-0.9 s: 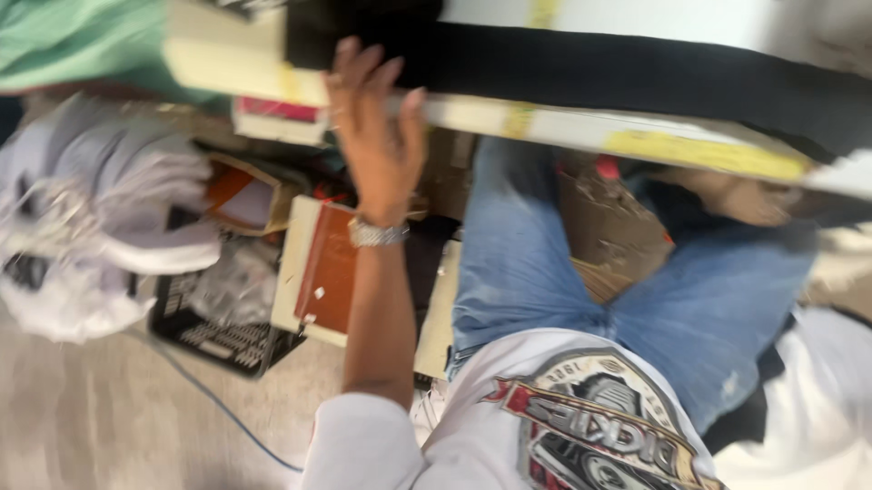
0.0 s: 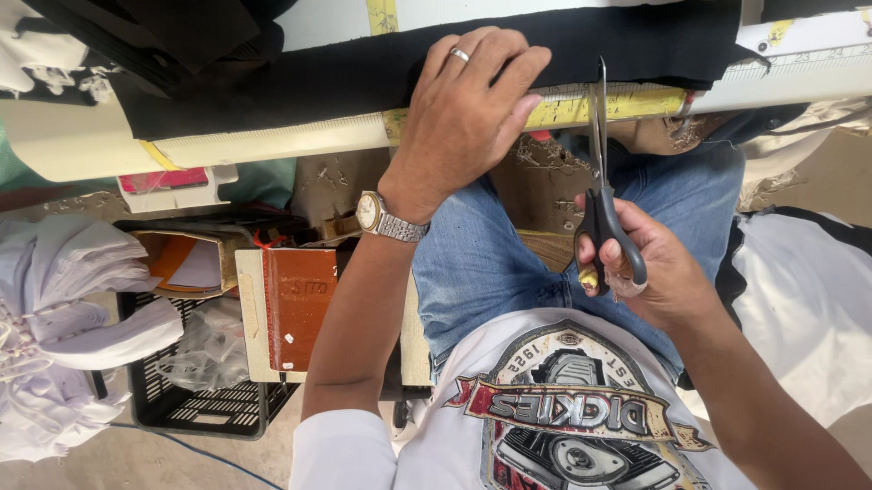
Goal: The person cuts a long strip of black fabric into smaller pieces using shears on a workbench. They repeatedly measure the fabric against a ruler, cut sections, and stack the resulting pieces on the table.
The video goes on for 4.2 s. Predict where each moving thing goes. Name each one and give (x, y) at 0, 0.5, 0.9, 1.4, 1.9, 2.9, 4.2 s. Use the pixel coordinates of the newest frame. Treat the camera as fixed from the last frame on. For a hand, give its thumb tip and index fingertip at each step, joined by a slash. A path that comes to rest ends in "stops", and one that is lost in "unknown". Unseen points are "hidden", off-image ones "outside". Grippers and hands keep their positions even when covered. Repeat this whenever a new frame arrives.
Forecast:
long black fabric strip: (361, 78) (359, 76) (358, 78) (354, 73) (356, 71) (340, 78) (426, 67)
black-handled shears: (602, 184) (593, 197) (585, 173) (576, 126) (580, 129) (594, 93) hidden
left hand: (535, 99)/(543, 66) (564, 70)/(564, 66) (561, 88)/(564, 62) (561, 57)/(557, 73) (561, 64)/(562, 76) (561, 100)/(578, 80) (527, 86)/(534, 65)
right hand: (610, 258)/(579, 212) (605, 270)/(572, 224) (596, 247)/(563, 207) (567, 199)/(553, 159) (570, 192)/(549, 169) (584, 142)/(586, 168) unknown

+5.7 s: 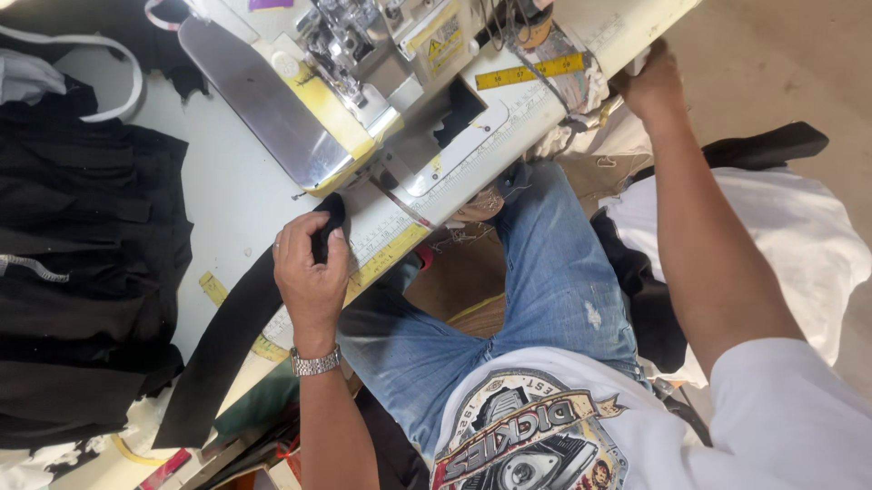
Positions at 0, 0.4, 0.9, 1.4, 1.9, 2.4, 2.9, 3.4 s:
long black fabric strip: (238, 320) (237, 314) (237, 303) (230, 300) (242, 297) (298, 268) (302, 275) (289, 282)
white cloth scrap bag: (616, 129) (627, 105) (624, 106) (607, 124) (487, 179) stops
left hand: (334, 242)/(330, 231) (331, 227)/(327, 216) (329, 217)/(325, 210) (331, 219)/(328, 212) (343, 246)/(342, 234) (275, 313)/(267, 299) (408, 199)/(411, 205) (399, 214)/(404, 203)
right hand: (614, 78)/(645, 49) (624, 125)/(629, 134) (593, 129)/(598, 137) (604, 139)/(640, 162) (388, 233)/(364, 208) (431, 197)/(425, 179) (476, 194)/(472, 179) (416, 205)/(421, 194)

